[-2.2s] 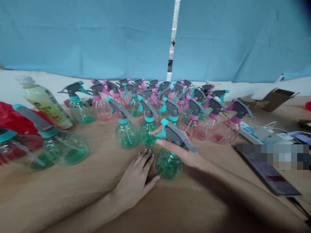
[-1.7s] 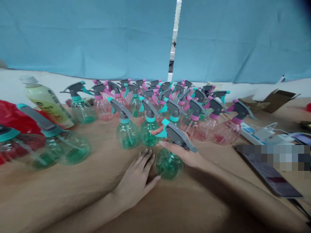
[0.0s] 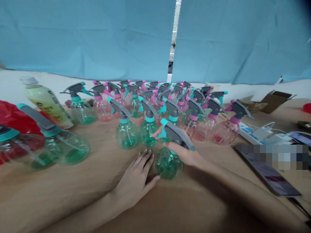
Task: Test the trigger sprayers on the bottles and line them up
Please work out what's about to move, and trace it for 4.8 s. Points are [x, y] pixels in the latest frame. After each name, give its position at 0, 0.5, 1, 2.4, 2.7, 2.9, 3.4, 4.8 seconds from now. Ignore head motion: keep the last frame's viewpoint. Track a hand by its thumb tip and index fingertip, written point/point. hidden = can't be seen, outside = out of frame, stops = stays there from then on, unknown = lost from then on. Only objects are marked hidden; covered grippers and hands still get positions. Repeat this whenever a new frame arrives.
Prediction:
green spray bottle with grey and teal trigger: [170, 157] [171, 156] [170, 155] [170, 156] [170, 156] [170, 156] [171, 155] [138, 159]
left hand: [160, 176]/[155, 156] [159, 176]/[154, 157] [159, 177]/[154, 156] [159, 176]/[155, 156] [159, 176]/[154, 156] [159, 177]/[154, 156] [159, 176]/[154, 156] [121, 191]/[123, 170]
right hand: [164, 144]/[155, 135] [165, 144]/[158, 141] [163, 144]/[154, 131] [162, 145]/[154, 129] [161, 142]/[153, 134] [161, 141]/[157, 138] [161, 138]/[157, 136] [129, 174]/[135, 155]

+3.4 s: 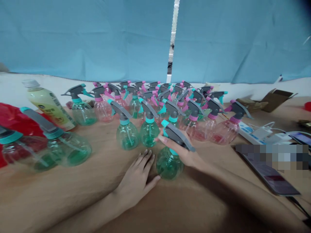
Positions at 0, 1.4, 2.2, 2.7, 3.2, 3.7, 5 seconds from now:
green spray bottle with grey and teal trigger: [171, 156] [139, 159] [102, 140] [100, 138] [99, 135] stops
green spray bottle with grey and teal trigger: [126, 130] [126, 130] [126, 130] [126, 130] [126, 130] [125, 134] [173, 158]
left hand: [159, 177]/[155, 157] [122, 192]/[124, 171] [84, 198]/[89, 179] [86, 193]/[92, 174] [109, 186]/[115, 171] [114, 182]/[119, 169] [175, 181]/[168, 149]
right hand: [161, 139]/[157, 137] [130, 176]/[135, 156] [86, 148]/[95, 129] [85, 148]/[97, 125] [126, 138]/[133, 129] [115, 139]/[128, 127] [167, 149]/[158, 133]

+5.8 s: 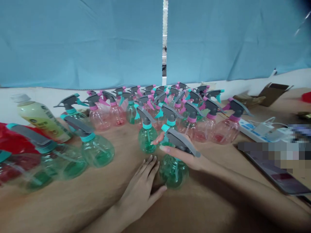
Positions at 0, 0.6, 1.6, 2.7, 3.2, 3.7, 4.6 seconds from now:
right hand: [162, 151]/[158, 145] [162, 149]/[161, 149] [161, 158]/[156, 144] [161, 156]/[156, 143] [160, 154]/[155, 143] [162, 149]/[158, 145] [163, 149]/[158, 145]

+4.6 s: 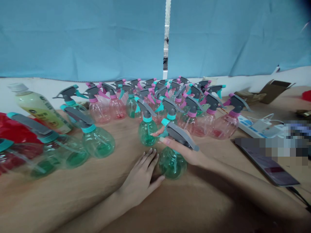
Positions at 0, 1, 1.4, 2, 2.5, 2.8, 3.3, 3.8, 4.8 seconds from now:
right hand: [162, 141]/[158, 137] [163, 144]/[155, 130] [163, 143]/[156, 133] [162, 141]/[161, 140] [162, 140]/[163, 142] [162, 141]/[158, 137] [162, 143]/[156, 130] [163, 144]/[156, 128] [162, 141]/[157, 133]

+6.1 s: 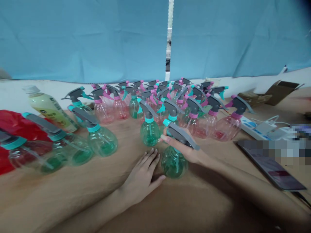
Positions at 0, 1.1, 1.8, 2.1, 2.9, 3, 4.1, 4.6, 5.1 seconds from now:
green spray bottle with grey and teal trigger: [175, 155] [174, 155] [174, 155] [174, 155] [175, 156] [175, 155] [174, 155] [141, 151] [127, 136]
left hand: [165, 177]/[160, 157] [165, 177]/[160, 156] [165, 177]/[160, 156] [165, 178]/[160, 157] [164, 177]/[161, 156] [164, 176]/[160, 156] [163, 178]/[160, 159] [126, 185]/[130, 173] [121, 187]/[126, 174]
right hand: [163, 139]/[164, 141] [165, 143]/[159, 130] [165, 142]/[159, 133] [164, 141]/[161, 136] [164, 138]/[167, 142] [164, 138]/[164, 139] [177, 170]/[180, 147] [135, 167]/[143, 143] [117, 146]/[125, 128]

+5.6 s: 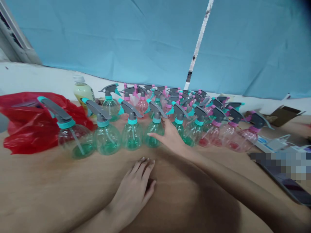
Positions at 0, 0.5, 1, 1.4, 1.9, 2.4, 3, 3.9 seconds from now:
green spray bottle with grey and teal trigger: [177, 127] [177, 127] [175, 127] [184, 140] [211, 165] [224, 164] [216, 148] [209, 145]
left hand: [152, 179]/[155, 163] [152, 179]/[154, 163] [152, 178]/[155, 162] [160, 174]/[160, 158] [205, 183]/[198, 154] [207, 184]/[203, 156] [187, 173]/[184, 155] [186, 174]/[183, 157]
right hand: [149, 134]/[158, 120] [181, 130]/[183, 130] [172, 127]/[179, 123] [180, 142]/[184, 136] [217, 168]/[213, 150] [229, 144]/[217, 139] [209, 132]/[202, 134] [202, 130]/[201, 133]

